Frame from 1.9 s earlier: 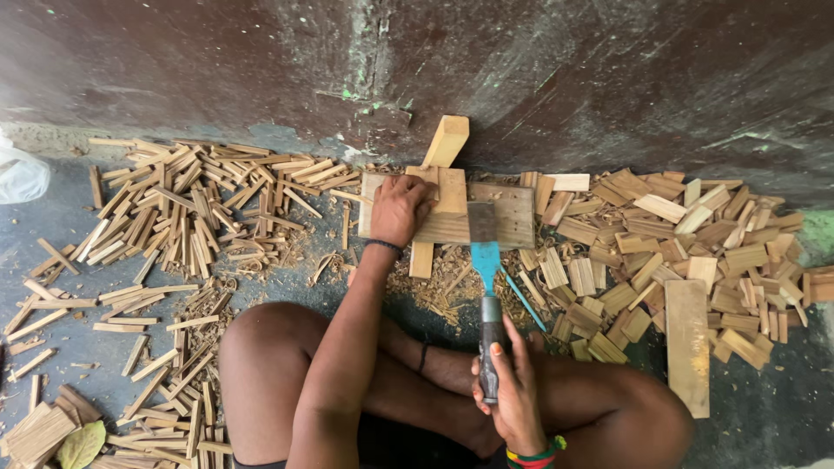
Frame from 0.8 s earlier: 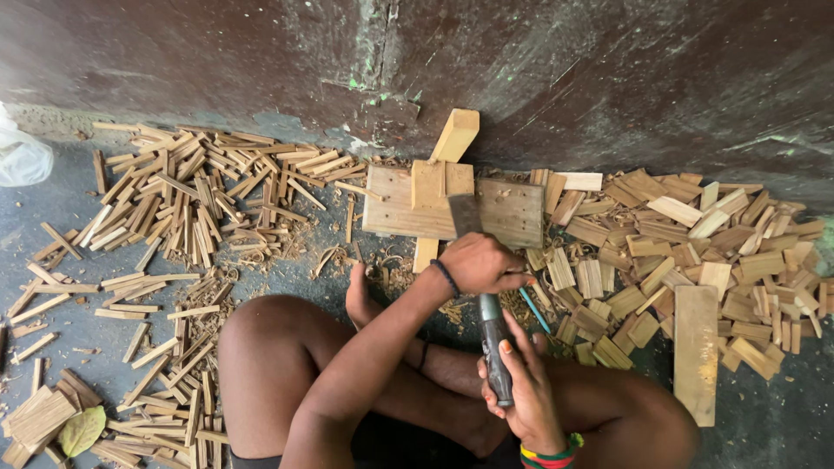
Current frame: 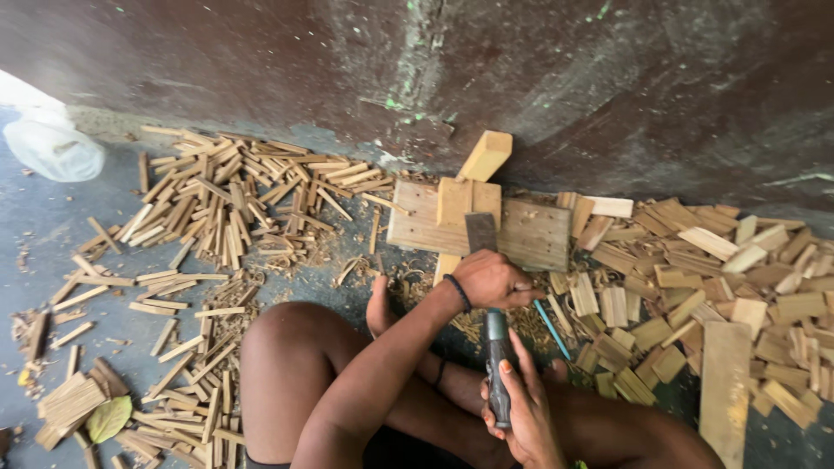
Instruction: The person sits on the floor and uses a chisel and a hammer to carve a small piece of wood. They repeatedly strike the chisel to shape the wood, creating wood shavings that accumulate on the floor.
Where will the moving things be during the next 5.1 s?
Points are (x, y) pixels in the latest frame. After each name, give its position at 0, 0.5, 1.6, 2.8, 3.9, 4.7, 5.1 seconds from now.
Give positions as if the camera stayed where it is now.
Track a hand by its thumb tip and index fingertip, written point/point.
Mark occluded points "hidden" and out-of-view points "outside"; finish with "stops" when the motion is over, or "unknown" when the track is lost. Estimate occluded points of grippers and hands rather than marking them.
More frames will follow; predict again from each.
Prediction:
chisel with blue blade and dark handle: (495, 315) (473, 276) (499, 317) (489, 308) (480, 290) (474, 268) (489, 291)
left hand: (538, 296)/(510, 294) (511, 262)/(503, 261) (548, 301)/(529, 290) (533, 281)/(507, 280) (525, 266)/(500, 263) (519, 248)/(510, 243) (543, 274)/(525, 266)
right hand: (506, 363)/(510, 330) (477, 318)/(486, 290) (512, 365)/(517, 329) (495, 357)/(505, 322) (482, 333)/(492, 304) (470, 309)/(484, 283) (494, 341)/(503, 307)

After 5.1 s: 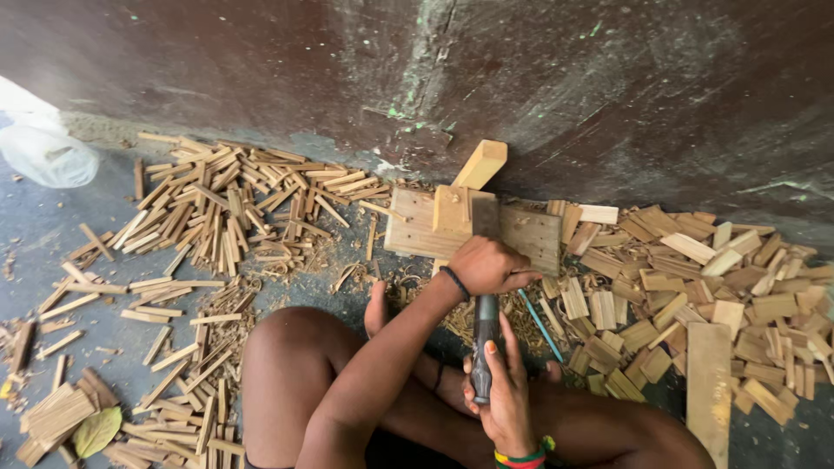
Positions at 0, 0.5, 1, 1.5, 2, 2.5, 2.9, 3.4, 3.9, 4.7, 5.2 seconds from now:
chisel with blue blade and dark handle: (486, 298) (472, 284) (612, 333) (553, 317) (550, 311) (527, 297) (520, 291) (520, 277) (525, 281) (528, 286) (533, 281)
thin wooden stick: (469, 206) (469, 206) (469, 206) (453, 205) outside hidden hidden hidden hidden hidden hidden
thin wooden stick: hidden hidden hidden hidden hidden hidden hidden hidden hidden (336, 219) (470, 208)
left hand: (536, 281)/(519, 274) (513, 256)/(494, 255) (466, 223)/(445, 200) (445, 218)/(436, 209) outside unknown
right hand: (493, 345)/(499, 314) (475, 327)/(483, 298) (584, 366)/(607, 351) (533, 354)/(557, 334) (527, 343)/(548, 328) (505, 330)/(527, 314) (499, 323)/(504, 320) (491, 310)/(504, 307) (494, 307)/(505, 305) (501, 317)/(506, 317) (503, 314)/(507, 316)

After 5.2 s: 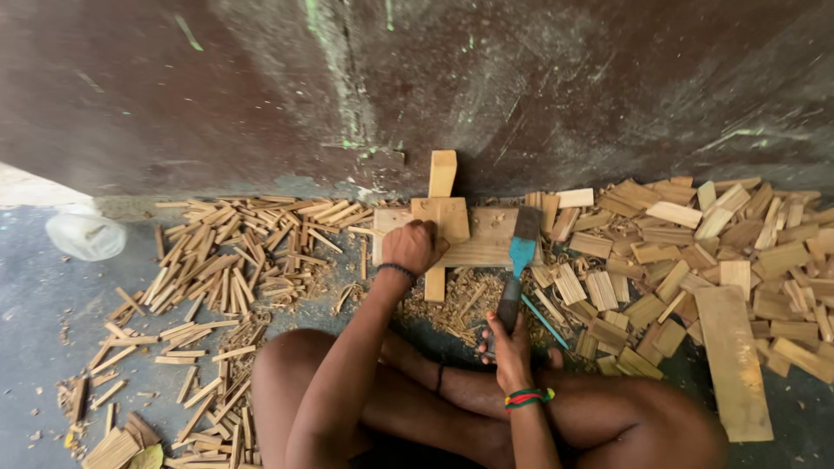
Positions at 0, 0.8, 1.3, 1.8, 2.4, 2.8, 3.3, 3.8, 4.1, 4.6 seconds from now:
chisel with blue blade and dark handle: (515, 279) (514, 289) (560, 302) (483, 324) (466, 327) (466, 328) (465, 325) (460, 319) (459, 299) (479, 293)
left hand: (444, 239)/(430, 236) (440, 224)/(419, 226) (435, 244)/(422, 215) (499, 294)/(491, 259) (498, 309)/(487, 305) (497, 308)/(492, 304) (495, 304)/(484, 302) (490, 295)/(487, 292) (490, 269)/(485, 269) (517, 282)/(503, 273)
right hand: (489, 315)/(495, 317) (492, 328)/(499, 325) (531, 357)/(562, 327) (489, 371)/(503, 338) (480, 366)/(483, 340) (482, 364)/(484, 339) (479, 363)/(482, 338) (462, 355)/(474, 330) (452, 325)/(469, 303) (485, 334)/(494, 307)

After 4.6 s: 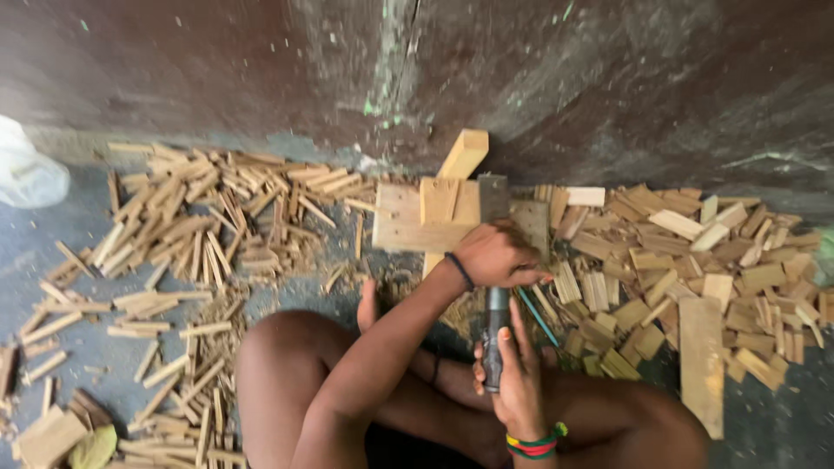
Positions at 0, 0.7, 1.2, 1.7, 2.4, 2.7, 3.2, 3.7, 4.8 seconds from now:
chisel with blue blade and dark handle: (498, 285) (480, 314) (476, 302) (513, 293) (532, 306) (532, 308) (513, 312) stops
left hand: (542, 278)/(524, 265) (522, 297)/(504, 292) (518, 281)/(486, 281) (506, 232)/(486, 226) (454, 199)/(442, 208) (450, 197)/(437, 209) (458, 197)/(445, 212) (455, 215)/(442, 194) (450, 219)/(450, 180)
right hand: (504, 331)/(510, 300) (494, 358)/(498, 324) (487, 348)/(494, 316) (518, 346)/(526, 312) (534, 349)/(541, 322) (535, 352)/(541, 323) (521, 351)/(527, 326) stops

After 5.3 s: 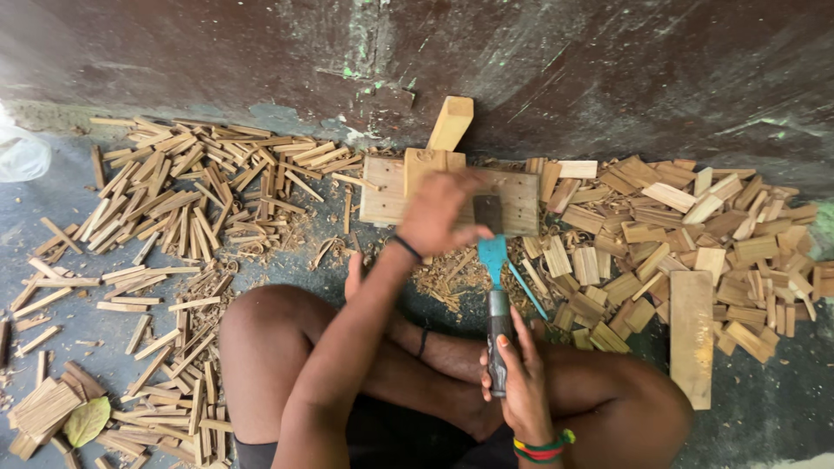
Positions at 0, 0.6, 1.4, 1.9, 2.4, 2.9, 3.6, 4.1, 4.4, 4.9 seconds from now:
chisel with blue blade and dark handle: (496, 293) (473, 294) (471, 295) (477, 295) (465, 298) (462, 292) (456, 286) (459, 284) (463, 282) (451, 268)
left hand: (492, 238)/(482, 186) (510, 276)/(489, 271) (505, 270)/(488, 269) (511, 268)/(490, 267) (499, 266)/(479, 271) (497, 268)/(484, 266) (492, 263)/(470, 265) (496, 260)/(475, 260) (497, 256)/(492, 255) (488, 243)/(480, 241)
right hand: (501, 339)/(513, 307) (487, 341)/(491, 307) (473, 338)/(491, 308) (486, 338)/(497, 308) (465, 340)/(485, 309) (462, 335)/(479, 306) (452, 332)/(473, 300) (456, 329)/(476, 297) (467, 328)/(483, 294) (446, 303)/(467, 275)

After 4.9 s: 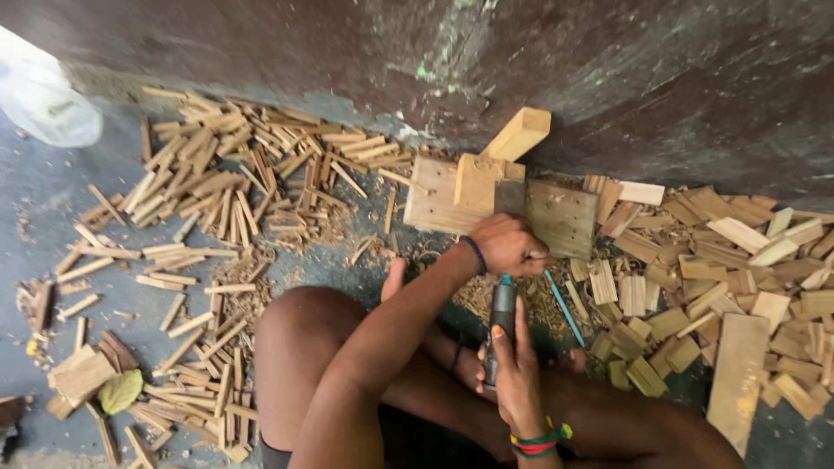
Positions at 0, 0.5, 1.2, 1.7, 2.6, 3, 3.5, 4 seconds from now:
chisel with blue blade and dark handle: (504, 285) (514, 257) (535, 323) (528, 321) (510, 275) (522, 266) (566, 311) (560, 312)
thin wooden stick: (504, 171) (504, 171) (504, 171) (504, 171) (504, 171) (504, 171) (500, 191) (503, 183)
left hand: (547, 263)/(536, 258) (556, 255)/(557, 243) (581, 313)/(565, 301) (574, 306)/(556, 297) (540, 248)/(539, 250) (561, 245)/(544, 238) (490, 215)/(494, 186) (493, 207)/(488, 192)
right hand: (499, 325)/(521, 295) (516, 313)/(529, 283) (542, 377)/(551, 336) (538, 371)/(545, 332) (505, 312)/(524, 282) (530, 310)/(534, 278) (557, 352)/(568, 322) (553, 360)/(570, 327)

